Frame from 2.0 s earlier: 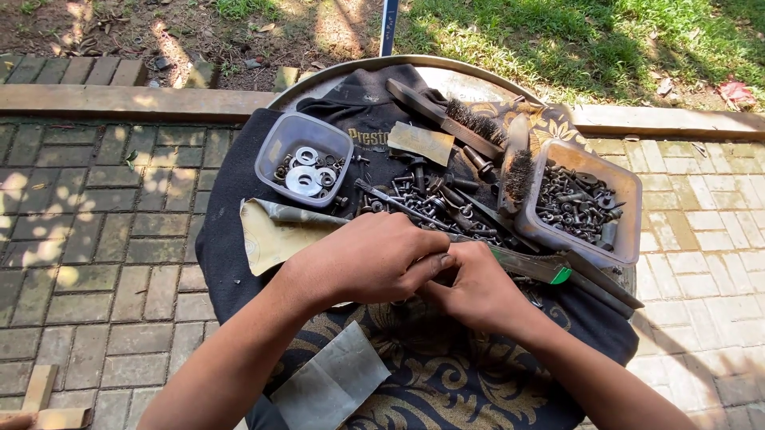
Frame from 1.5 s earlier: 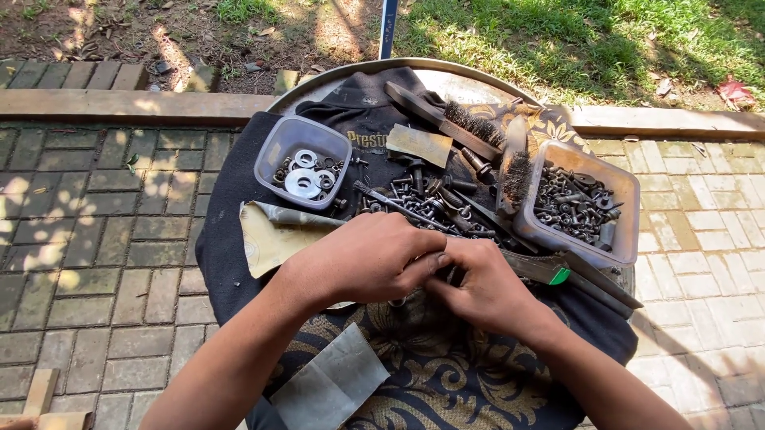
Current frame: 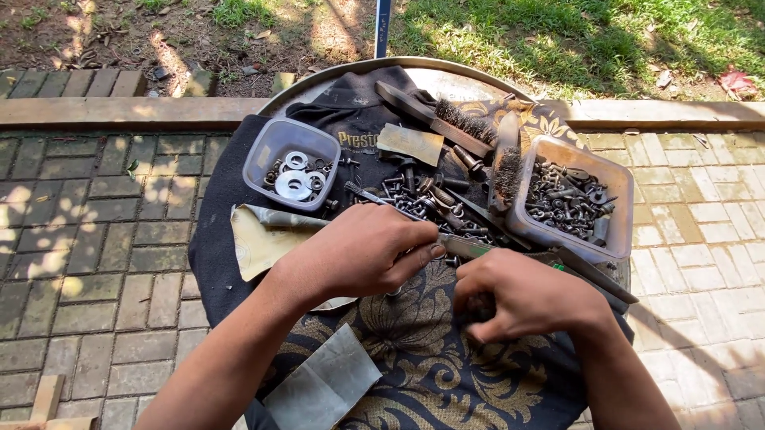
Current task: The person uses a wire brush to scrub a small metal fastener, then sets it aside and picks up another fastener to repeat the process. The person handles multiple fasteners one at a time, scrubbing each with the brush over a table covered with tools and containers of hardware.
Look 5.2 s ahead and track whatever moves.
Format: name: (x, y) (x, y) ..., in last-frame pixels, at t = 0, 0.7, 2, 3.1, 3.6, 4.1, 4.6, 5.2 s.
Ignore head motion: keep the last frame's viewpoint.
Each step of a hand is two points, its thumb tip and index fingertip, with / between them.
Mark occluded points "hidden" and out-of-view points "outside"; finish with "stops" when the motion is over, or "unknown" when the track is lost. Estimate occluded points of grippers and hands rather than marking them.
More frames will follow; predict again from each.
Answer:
small metal screw: hidden (506, 296) (466, 287) (414, 291) (419, 286) (414, 288) hidden hidden
left hand: (432, 247)/(425, 255) (445, 259)/(414, 262) (437, 256)/(430, 256) (434, 261)/(427, 259) (436, 257)/(426, 259) (435, 259)/(424, 259) (437, 263)/(429, 264) (434, 268)/(429, 267)
right hand: (471, 323)/(465, 315) (505, 301)/(518, 301) (437, 294)/(440, 293) (410, 302)/(410, 289) (412, 288)/(412, 284) (410, 285)/(408, 288) (399, 288)/(421, 310) (403, 281)/(422, 297)

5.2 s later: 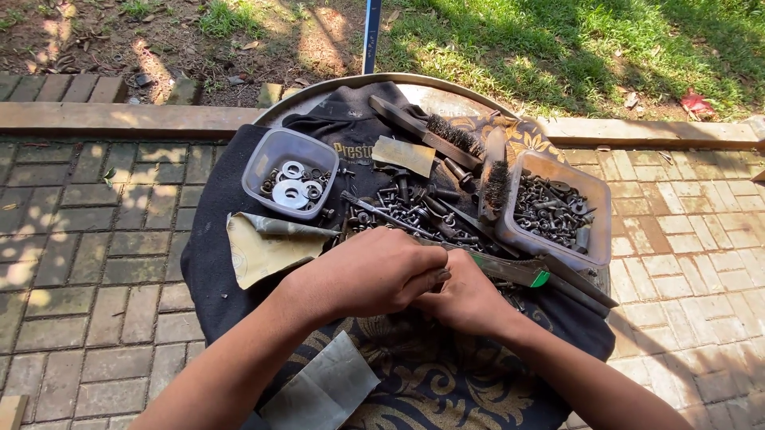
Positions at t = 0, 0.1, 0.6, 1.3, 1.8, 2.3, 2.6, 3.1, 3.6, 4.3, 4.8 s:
right hand: (402, 288)/(421, 304) (393, 292)/(420, 312) (400, 291)/(419, 305) (409, 285)/(417, 294) (414, 286)/(416, 289) (412, 287)/(410, 296) (406, 302)/(412, 309) (397, 303)/(411, 314) (399, 298)/(415, 309) (397, 296)/(412, 306) (397, 294)/(412, 302)

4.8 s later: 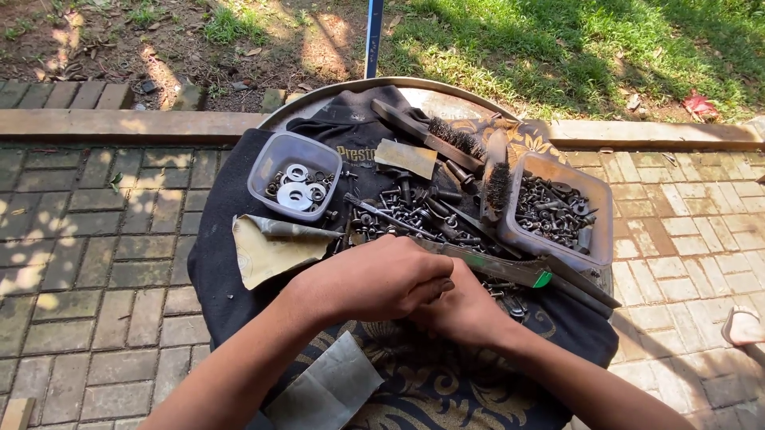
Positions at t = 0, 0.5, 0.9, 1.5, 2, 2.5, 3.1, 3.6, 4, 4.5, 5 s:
right hand: (401, 296)/(415, 304) (401, 293)/(415, 301) (400, 295)/(416, 302) (410, 306)/(424, 309) (415, 300)/(428, 303) (414, 296)/(428, 299) (413, 297)/(428, 298) (419, 302)/(433, 301) (438, 305)/(451, 304) (439, 309)/(452, 308) (436, 297)/(449, 295)

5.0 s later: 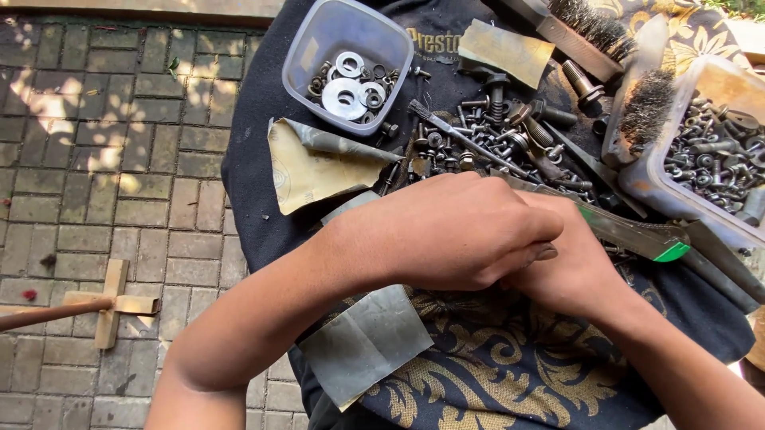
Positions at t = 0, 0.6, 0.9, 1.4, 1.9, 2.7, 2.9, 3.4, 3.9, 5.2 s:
left hand: (523, 250)/(514, 246) (537, 251)/(519, 243) (543, 252)/(511, 255) (545, 241)/(510, 237) (548, 249)/(531, 245) (537, 251)/(535, 250) (539, 253)/(532, 249) (556, 256)/(510, 248) (547, 246)/(532, 248) (546, 253)/(506, 245)
right hand: (511, 250)/(530, 251) (507, 245)/(525, 247) (504, 237)/(523, 239) (483, 247)/(506, 254) (479, 257)/(499, 278) (481, 260)/(499, 275) (480, 261)/(497, 274) (492, 249)/(499, 255) (482, 233)/(488, 246) (468, 257)/(481, 268)

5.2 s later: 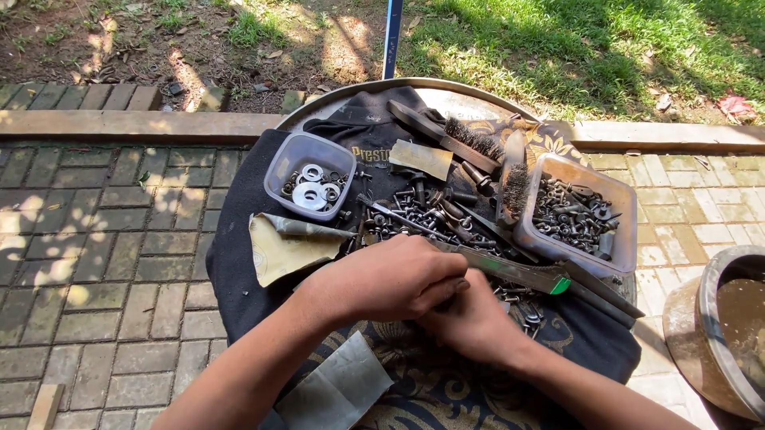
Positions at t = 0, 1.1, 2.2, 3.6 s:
left hand: (462, 289)/(436, 288) (459, 308)/(451, 288) (418, 305)/(433, 292) (418, 310)/(436, 299)
right hand: (416, 308)/(426, 315) (426, 303)/(423, 310) (416, 301)/(425, 303) (425, 303)/(407, 286)

